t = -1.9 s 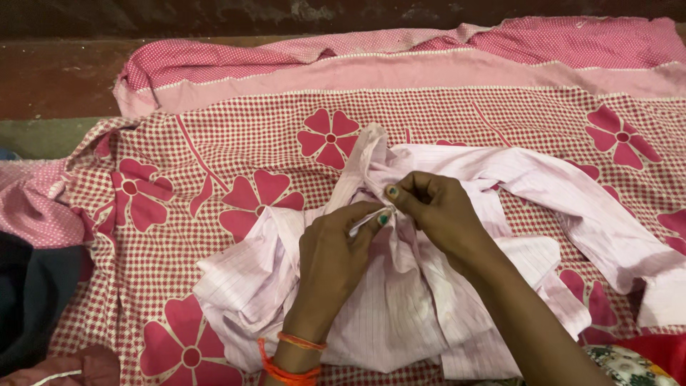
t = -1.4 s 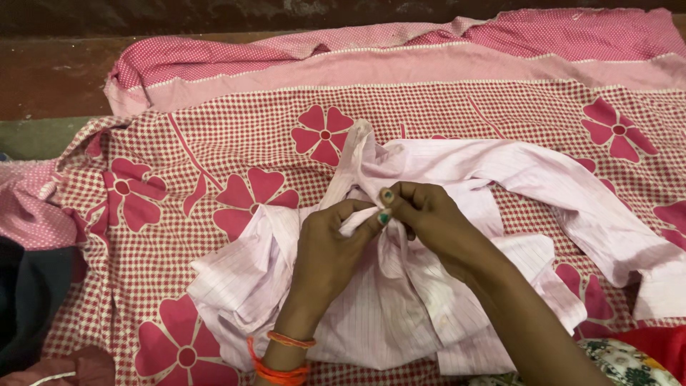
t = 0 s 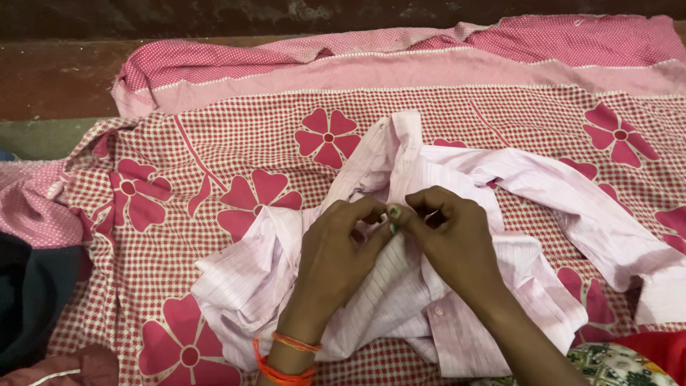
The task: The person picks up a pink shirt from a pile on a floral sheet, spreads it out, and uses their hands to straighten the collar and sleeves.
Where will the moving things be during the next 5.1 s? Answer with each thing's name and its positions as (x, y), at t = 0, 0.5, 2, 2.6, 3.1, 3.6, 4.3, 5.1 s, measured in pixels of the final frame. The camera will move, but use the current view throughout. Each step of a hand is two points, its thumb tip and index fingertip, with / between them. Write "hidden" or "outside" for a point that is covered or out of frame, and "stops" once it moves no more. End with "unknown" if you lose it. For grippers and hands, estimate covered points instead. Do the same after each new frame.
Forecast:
light pink button-up shirt: (402, 273) (395, 271) (412, 262) (405, 263) (401, 265) (403, 265) (403, 258) (402, 258)
left hand: (393, 224)/(384, 209) (388, 221)/(385, 215) (395, 216)/(392, 200) (382, 208)/(386, 202) (369, 204)/(377, 198) (381, 215)/(382, 199) (380, 205)/(381, 207) (370, 205)/(373, 200)
right hand: (396, 211)/(399, 209) (401, 207)/(405, 205) (428, 173)/(424, 175) (401, 199)/(400, 199) (390, 208)/(387, 210) (391, 198)/(389, 209) (402, 195)/(398, 197) (399, 201)/(423, 172)

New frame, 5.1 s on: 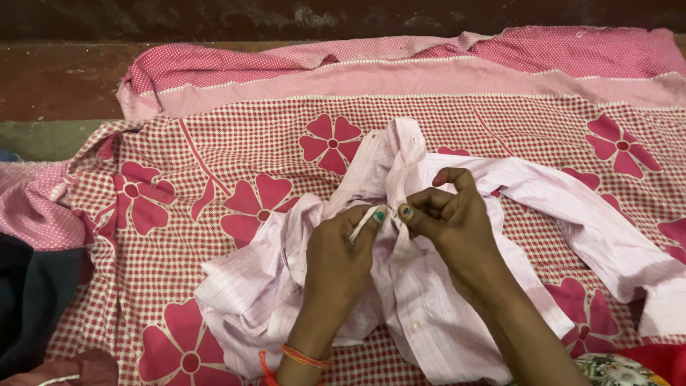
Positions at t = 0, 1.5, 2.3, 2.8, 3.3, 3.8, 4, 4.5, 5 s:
light pink button-up shirt: (407, 268) (410, 259) (402, 274) (403, 269) (404, 268) (404, 271) (405, 272) (407, 263) (423, 254)
left hand: (376, 214)/(379, 209) (359, 219)/(345, 210) (392, 235)/(380, 219) (389, 223)/(381, 221) (373, 226)/(375, 217) (389, 223)/(385, 219) (388, 225)/(380, 215) (377, 218)/(377, 206) (392, 231)/(371, 181)
right hand: (405, 210)/(430, 182) (471, 183)/(460, 187) (389, 229)/(400, 220) (408, 217)/(404, 215) (402, 219)/(397, 217) (400, 219)/(392, 219) (395, 211)/(390, 218) (428, 183)/(418, 193) (479, 137)/(457, 142)

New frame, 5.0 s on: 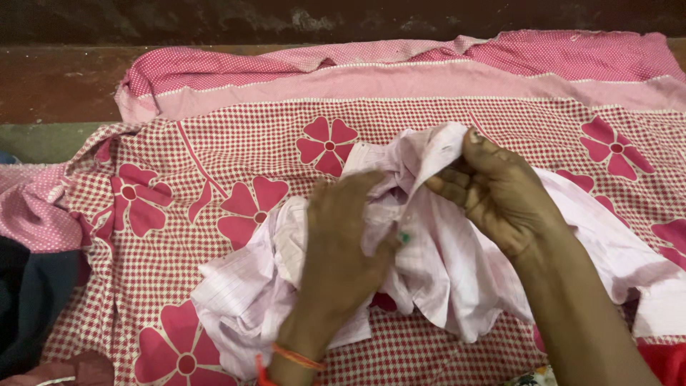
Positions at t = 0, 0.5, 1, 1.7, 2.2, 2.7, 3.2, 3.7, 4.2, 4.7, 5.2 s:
light pink button-up shirt: (418, 252) (401, 273) (399, 265) (397, 267) (412, 254) (452, 274) (525, 222) (508, 227) (515, 245) (546, 222) (527, 237)
left hand: (387, 229)/(366, 180) (389, 225)/(379, 203) (388, 225)/(383, 209) (367, 222)/(374, 212) (381, 213)/(374, 144) (493, 175)/(457, 135) (383, 95)/(340, 100) outside (496, 57)/(457, 36) (488, 101)/(468, 44) outside
right hand: (473, 135)/(451, 141) (378, 218)/(393, 210) (401, 211)/(401, 208) (392, 211)/(390, 213) (441, 184)/(438, 177) (516, 180)/(498, 168) outside outside/(582, 1) (641, 65)/outside outside outside/(614, 2)

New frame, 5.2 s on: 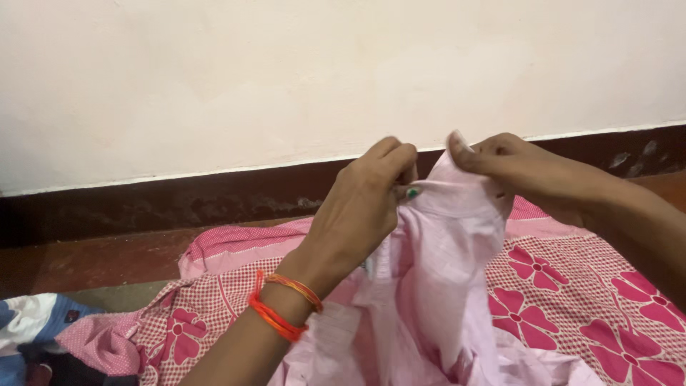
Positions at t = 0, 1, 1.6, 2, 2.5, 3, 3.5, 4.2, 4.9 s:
light pink button-up shirt: (418, 311) (435, 278) (402, 278) (416, 278) (453, 191) (419, 141) (388, 177) (380, 199) (381, 228)
left hand: (402, 188)/(401, 177) (314, 202)/(300, 190) (257, 115)/(258, 132) (298, 156)/(284, 135) outside outside outside outside outside
right hand: (442, 178)/(455, 189) (574, 49)/(566, 58) (562, 96)/(563, 92) (531, 140)/(534, 109) outside outside outside outside (365, 95)/(425, 10)

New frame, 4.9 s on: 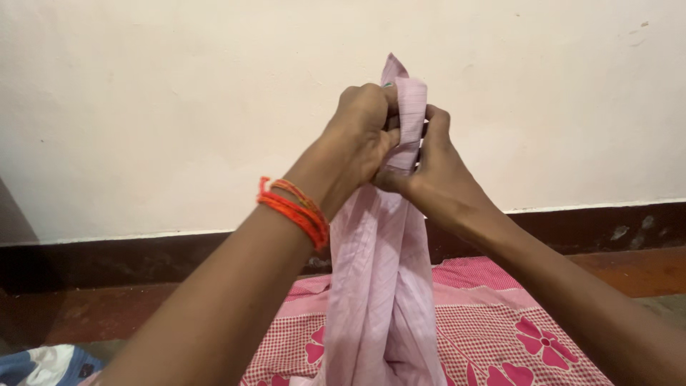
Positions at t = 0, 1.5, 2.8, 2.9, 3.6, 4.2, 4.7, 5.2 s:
light pink button-up shirt: (381, 284) (426, 257) (402, 244) (396, 255) (393, 294) (402, 276) (386, 264) (417, 259)
left hand: (394, 83)/(407, 96) (302, 166)/(288, 143) (252, 86)/(251, 49) (254, 115)/(282, 117) (286, 215)/(290, 191) (382, 136)/(369, 113) (386, 80)/(391, 87) (300, 109)/(293, 128)
right hand: (370, 173)/(419, 110) (514, 114)/(511, 110) (549, 66)/(573, 43) (538, 75)/(535, 68) (505, 184)/(494, 169) (402, 105)/(395, 92) (395, 151)/(409, 56) (493, 84)/(492, 89)

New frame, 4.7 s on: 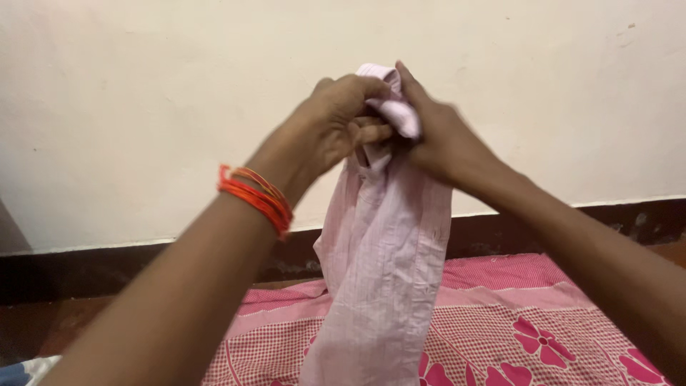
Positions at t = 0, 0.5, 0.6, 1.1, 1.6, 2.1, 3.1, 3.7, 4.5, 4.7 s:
light pink button-up shirt: (384, 268) (416, 262) (416, 263) (404, 284) (399, 241) (416, 207) (378, 348) (387, 363) (385, 365) (389, 369)
left hand: (379, 83)/(384, 90) (295, 114)/(289, 134) (305, 111)/(299, 140) (309, 180)/(301, 166) (258, 28)/(238, 20) outside (367, 273)/(332, 252) (322, 367)/(299, 358) (308, 333)/(290, 314) (346, 373)/(344, 346)
right hand: (390, 154)/(402, 59) (488, 84)/(488, 89) (491, 85)/(488, 88) (507, 120)/(502, 108) (474, 138)/(472, 34) outside (382, 265)/(382, 264) (448, 337)/(470, 334) (459, 311)/(463, 296) (433, 367)/(434, 335)

